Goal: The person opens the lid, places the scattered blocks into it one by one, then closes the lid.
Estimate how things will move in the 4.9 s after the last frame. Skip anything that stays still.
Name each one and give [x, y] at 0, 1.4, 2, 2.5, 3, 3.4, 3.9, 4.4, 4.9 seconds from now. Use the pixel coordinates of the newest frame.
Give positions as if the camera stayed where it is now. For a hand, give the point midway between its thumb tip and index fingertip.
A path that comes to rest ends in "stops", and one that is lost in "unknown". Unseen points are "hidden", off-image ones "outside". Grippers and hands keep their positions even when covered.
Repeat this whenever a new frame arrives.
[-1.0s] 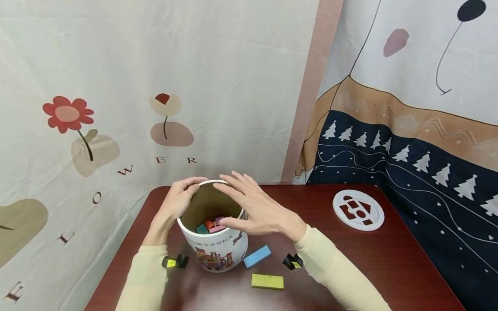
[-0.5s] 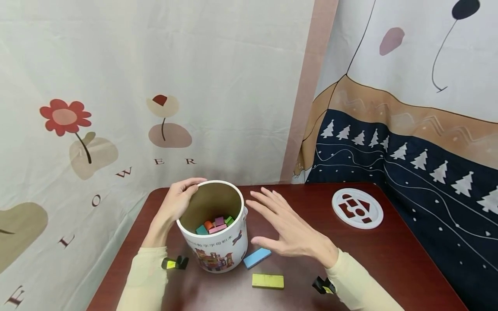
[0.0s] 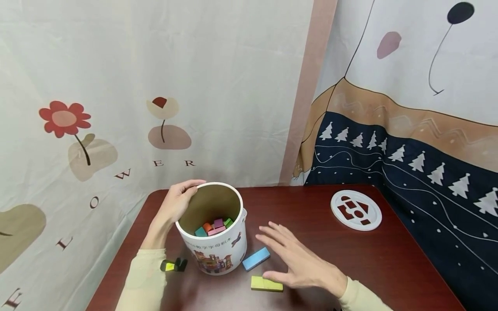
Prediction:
yellow rectangular block: [267, 283] [266, 282] [267, 284] [270, 265] [271, 236] [260, 216] [235, 202] [215, 201] [207, 206]
right hand: [252, 257] [257, 286] [258, 286] [262, 269] [262, 241] [251, 220] [228, 205] [209, 204] [200, 207]

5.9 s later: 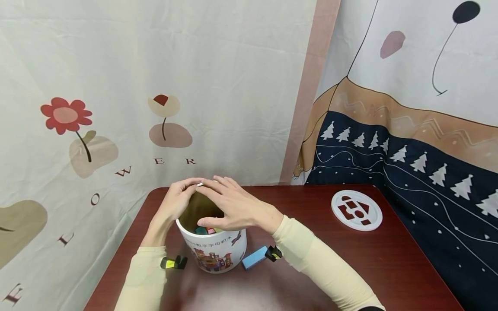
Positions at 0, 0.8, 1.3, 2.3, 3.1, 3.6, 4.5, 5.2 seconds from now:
light blue rectangular block: [256, 257] [256, 257] [256, 257] [256, 257] [256, 257] [256, 259] [259, 259] [264, 244]
right hand: [191, 206] [203, 207] [236, 215] [251, 247] [246, 261] [248, 263] [252, 261] [259, 246]

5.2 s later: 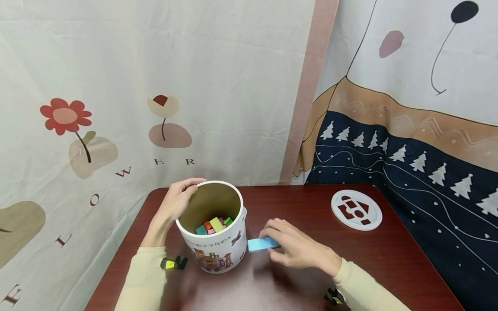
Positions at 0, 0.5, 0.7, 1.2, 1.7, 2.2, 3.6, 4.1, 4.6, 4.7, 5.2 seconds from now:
light blue rectangular block: [264, 244] [263, 223] [259, 214] [238, 198] [220, 196] [214, 197] [201, 230] stops
right hand: [258, 246] [257, 226] [252, 217] [232, 201] [214, 197] [209, 199] unknown

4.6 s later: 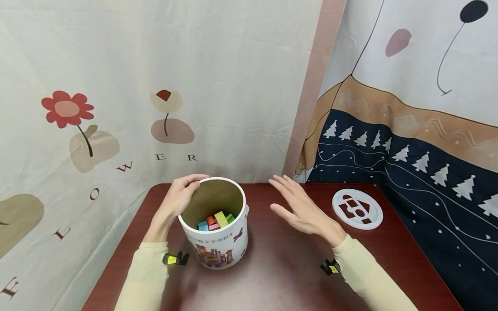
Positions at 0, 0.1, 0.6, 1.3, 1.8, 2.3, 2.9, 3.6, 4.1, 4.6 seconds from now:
white round lid with shape cutouts: [358, 209] [358, 209] [358, 209] [358, 209] [358, 210] [356, 209] [333, 189] [289, 175] [254, 174] [227, 186]
right hand: [264, 195] [273, 198] [314, 211] [338, 218] [340, 224] [341, 222] [323, 208] [284, 197] [254, 197] [229, 206]

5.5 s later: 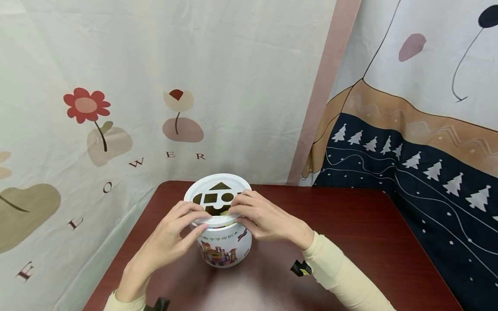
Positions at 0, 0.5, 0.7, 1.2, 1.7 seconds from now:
left hand: [201, 225] [202, 229] [201, 230] [199, 214] [195, 201]
right hand: [225, 219] [226, 224] [226, 225] [222, 210] [224, 198]

